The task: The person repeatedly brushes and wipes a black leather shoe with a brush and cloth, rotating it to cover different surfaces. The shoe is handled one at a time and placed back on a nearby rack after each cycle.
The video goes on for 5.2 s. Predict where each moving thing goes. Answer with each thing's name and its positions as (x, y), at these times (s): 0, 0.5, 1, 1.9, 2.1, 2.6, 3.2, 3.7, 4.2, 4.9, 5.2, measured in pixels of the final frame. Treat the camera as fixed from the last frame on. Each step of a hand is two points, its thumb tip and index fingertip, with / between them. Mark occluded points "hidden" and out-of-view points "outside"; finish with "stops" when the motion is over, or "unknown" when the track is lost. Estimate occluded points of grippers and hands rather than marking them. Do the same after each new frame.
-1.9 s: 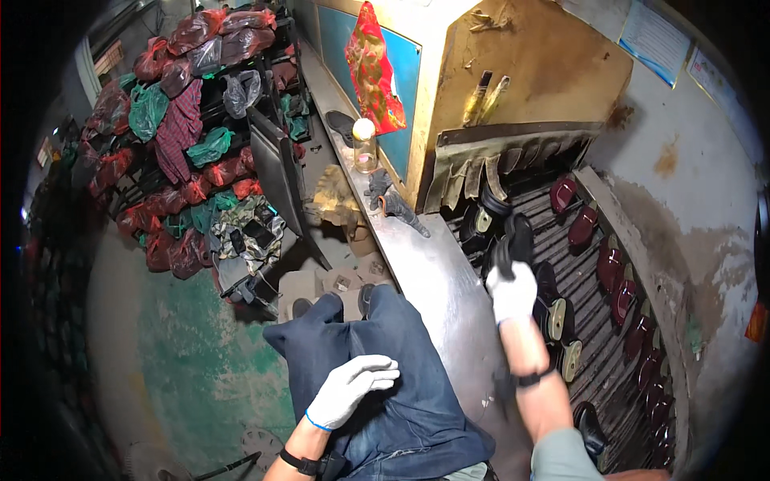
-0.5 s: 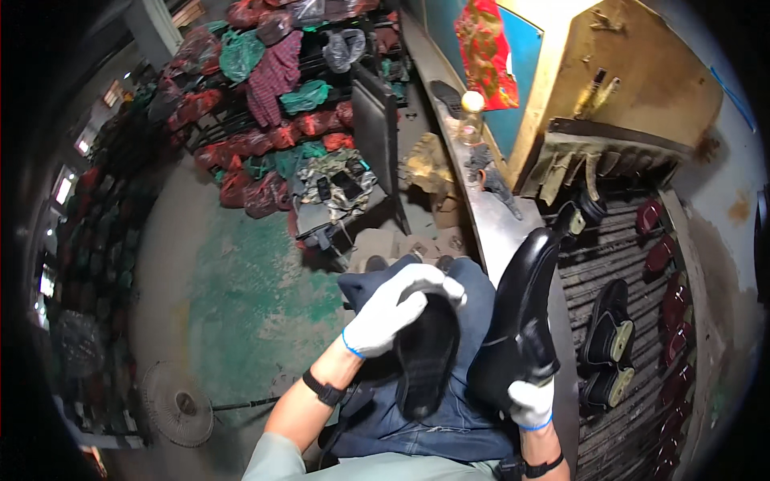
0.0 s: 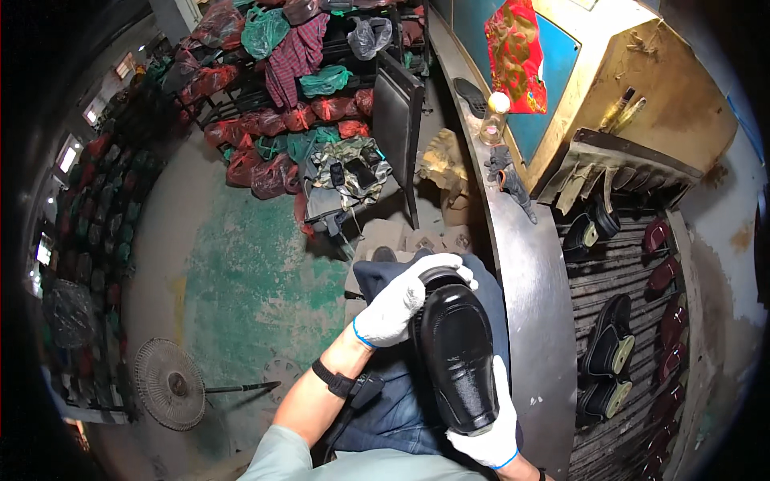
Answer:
black leather shoe on a last: (458, 358) (456, 354) (450, 349) (451, 348) (446, 331) (443, 305) (440, 298) (443, 334) (469, 344) (434, 375) (413, 370)
black rubber sole: (423, 322) (441, 286) (434, 292) (463, 422) (451, 379) (450, 355) (438, 356) (419, 386) (431, 341) (461, 364) (406, 328)
left hand: (416, 294)/(458, 261) (420, 302)/(467, 267) (447, 355)/(465, 268) (432, 431)/(454, 414) (438, 424)/(458, 407) (441, 359)/(436, 321) (439, 339)/(425, 313) (462, 398)/(401, 324) (405, 366)/(413, 345) (427, 354)/(410, 295) (415, 346)/(398, 297)
right hand: (442, 433)/(496, 359) (442, 430)/(489, 360) (434, 390)/(450, 350) (477, 467)/(455, 444) (464, 417)/(446, 391) (460, 372)/(466, 336) (446, 348)/(468, 307) (480, 387)/(482, 344) (490, 391)/(474, 342) (433, 431)/(474, 347) (400, 428)/(425, 344)

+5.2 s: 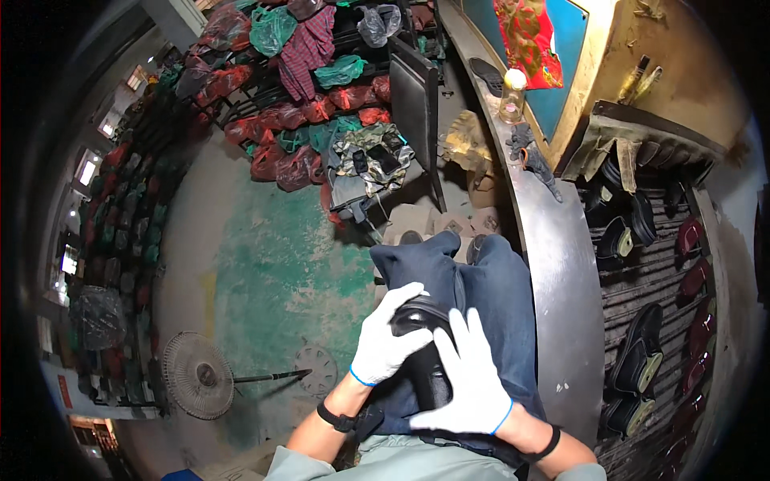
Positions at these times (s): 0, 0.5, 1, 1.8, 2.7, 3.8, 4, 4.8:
black leather shoe on a last: (427, 358) (474, 360) (592, 351) (631, 333) stops
black rubber sole: (423, 315) (435, 363) (570, 339) hidden hidden hidden hidden hidden
black leather shoe on a last: (615, 242) (615, 242) (615, 242) (615, 242) (629, 274) (477, 344) (471, 339) (463, 325)
black rubber sole: (642, 218) (642, 218) (642, 218) (594, 259) (441, 337) (422, 296) (439, 260) (439, 253)
left hand: (432, 334)/(416, 284) (429, 271)/(455, 270) (481, 287)/(505, 285) (479, 302)/(498, 285) (448, 305)/(466, 273) (413, 269)/(469, 236) (422, 273)/(476, 235) (423, 282)/(480, 240)
right hand: (415, 417)/(442, 332) (499, 423)/(488, 338) (605, 374)/(607, 336) (578, 324)/(581, 306) (635, 283)/(627, 270) (466, 420)/(520, 344) (462, 416)/(511, 344) (459, 402)/(506, 332)

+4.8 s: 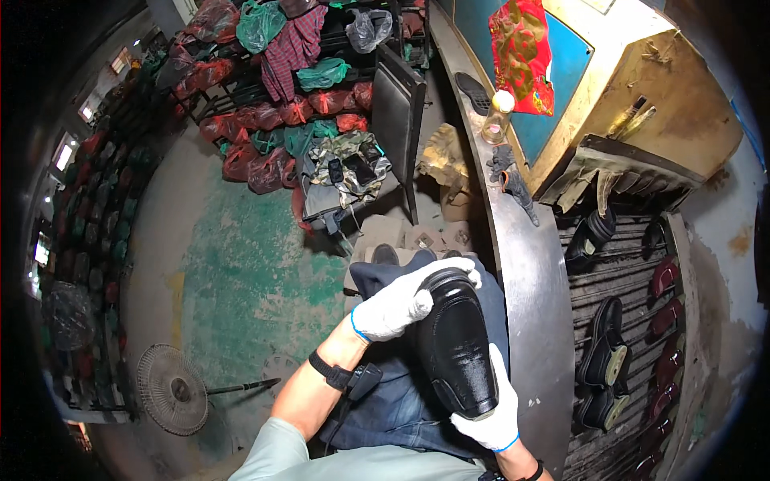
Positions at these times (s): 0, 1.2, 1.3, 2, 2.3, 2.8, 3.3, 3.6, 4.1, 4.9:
black leather shoe on a last: (457, 349) (442, 342) (444, 341) (442, 286) (441, 266) (452, 289) (467, 371) (471, 367) (460, 376) (420, 385)
black rubber sole: (440, 284) (453, 429) (452, 432) (443, 333) (444, 307) (444, 346) (420, 344) (432, 364) (420, 351) (422, 338)
left hand: (427, 312)/(470, 266) (432, 414)/(458, 404) (433, 414)/(458, 403) (439, 366)/(438, 331) (441, 335)/(432, 306) (454, 360)/(426, 327) (448, 421)/(455, 384) (403, 372)/(406, 325) (431, 358)/(415, 305) (385, 351)/(393, 310)
right hand: (448, 417)/(489, 350) (479, 431)/(457, 403) (482, 450)/(458, 426) (456, 380)/(462, 344) (459, 347)/(472, 314) (456, 358)/(472, 329) (506, 359)/(471, 346) (496, 388)/(467, 359) (452, 432)/(473, 356) (423, 357)/(420, 327)

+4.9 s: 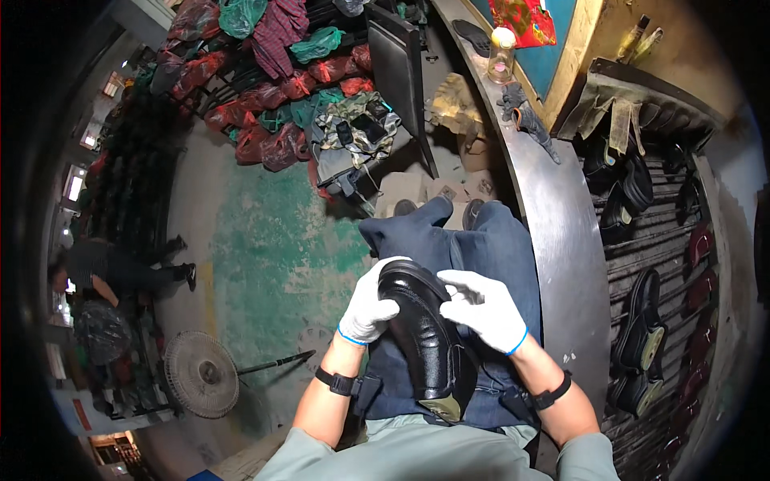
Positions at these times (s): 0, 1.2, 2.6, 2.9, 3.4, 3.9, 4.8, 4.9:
black leather shoe on a last: (427, 343) (456, 324) hidden hidden (645, 308) stops
black rubber sole: (433, 289) (426, 268) hidden hidden hidden hidden hidden hidden
black leather shoe on a last: (617, 219) (617, 219) hidden hidden (634, 229) (623, 298) (477, 329) (477, 327)
black rubber sole: (638, 184) (638, 184) (625, 203) (607, 257) (450, 337) (455, 336) (459, 243) (459, 242)
left hand: (399, 307)/(408, 263) (445, 281)/(442, 249) (482, 289)/(497, 283) (482, 296)/(507, 274) (448, 303)/(446, 265) (443, 276)/(470, 256) (425, 274)/(484, 219) (426, 278)/(486, 220)
right hand: (442, 312)/(439, 279) (461, 394)/(487, 307) (647, 210)/(650, 210) (587, 320)/(599, 302) (619, 245)/(635, 241) (629, 337)/(608, 280) (463, 405)/(520, 330) (463, 404)/(520, 330)

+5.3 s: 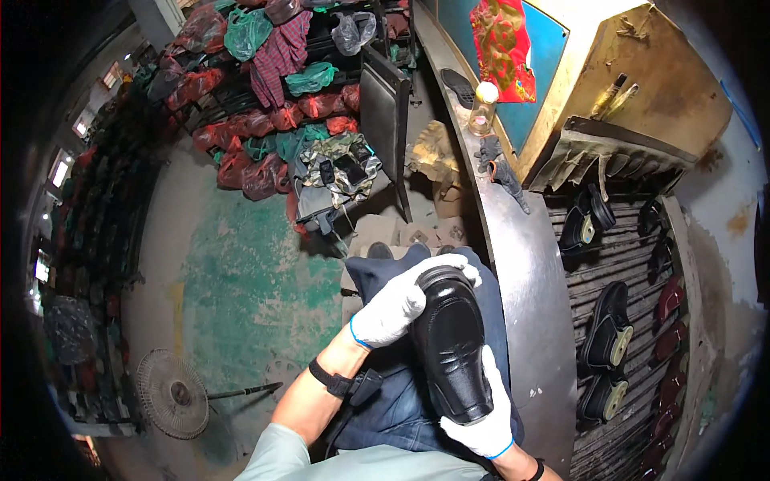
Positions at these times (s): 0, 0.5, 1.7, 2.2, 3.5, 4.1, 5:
black leather shoe on a last: (454, 349) (445, 361) (436, 312) (434, 286) (469, 347) (414, 364) (478, 367)
black rubber sole: (438, 279) (442, 345) (452, 368) (439, 346) (430, 344) (398, 318) (441, 372)
left hand: (419, 306)/(463, 260) (448, 381)/(476, 329) (442, 383)/(444, 347) (431, 323)/(413, 301) (418, 372)/(417, 318) (416, 355)/(404, 298) (456, 289)/(463, 284)
right hand: (437, 423)/(484, 353) (431, 372)/(462, 306) (465, 392)/(457, 354) (458, 336)/(468, 309) (498, 375)/(465, 346) (403, 403)/(425, 313) (510, 389)/(477, 347)

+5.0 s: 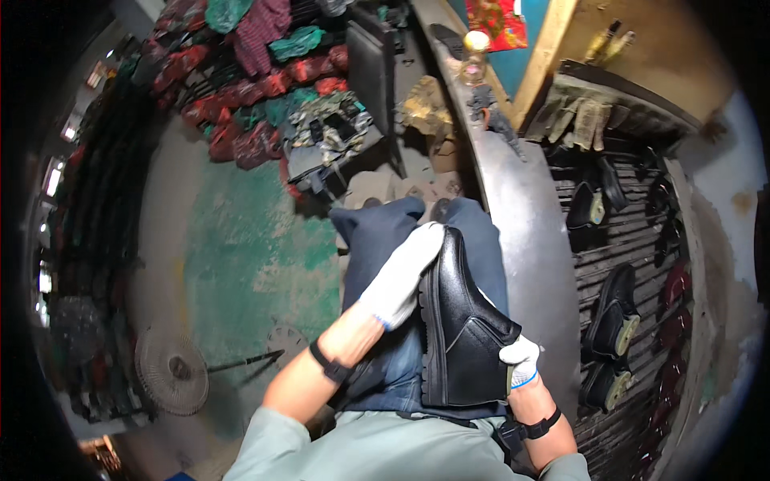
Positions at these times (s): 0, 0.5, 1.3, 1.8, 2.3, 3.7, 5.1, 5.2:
black leather shoe on a last: (469, 325) (560, 317) (609, 276) stops
black rubber sole: (431, 331) (526, 304) hidden hidden hidden hidden hidden hidden
black leather shoe on a last: (586, 206) (586, 206) (586, 206) (586, 204) (586, 203) (452, 305) (461, 267) (452, 291)
black rubber sole: (612, 185) (612, 185) (612, 185) (594, 182) (460, 289) (398, 205) (413, 256) (413, 289)
left hand: (443, 239)/(451, 234) (487, 343)/(485, 285) (470, 292)/(479, 269) (455, 287)/(470, 278) (440, 296)/(443, 270) (395, 235)/(441, 196) (441, 371)/(468, 358) (435, 385)/(456, 372)
right hand: (506, 349)/(470, 303) (576, 338)/(565, 312) (581, 240)/(587, 225) (586, 197)/(585, 185) (576, 227)/(610, 216) (450, 384)/(490, 300) (459, 291)/(463, 212) (473, 256)/(459, 215)

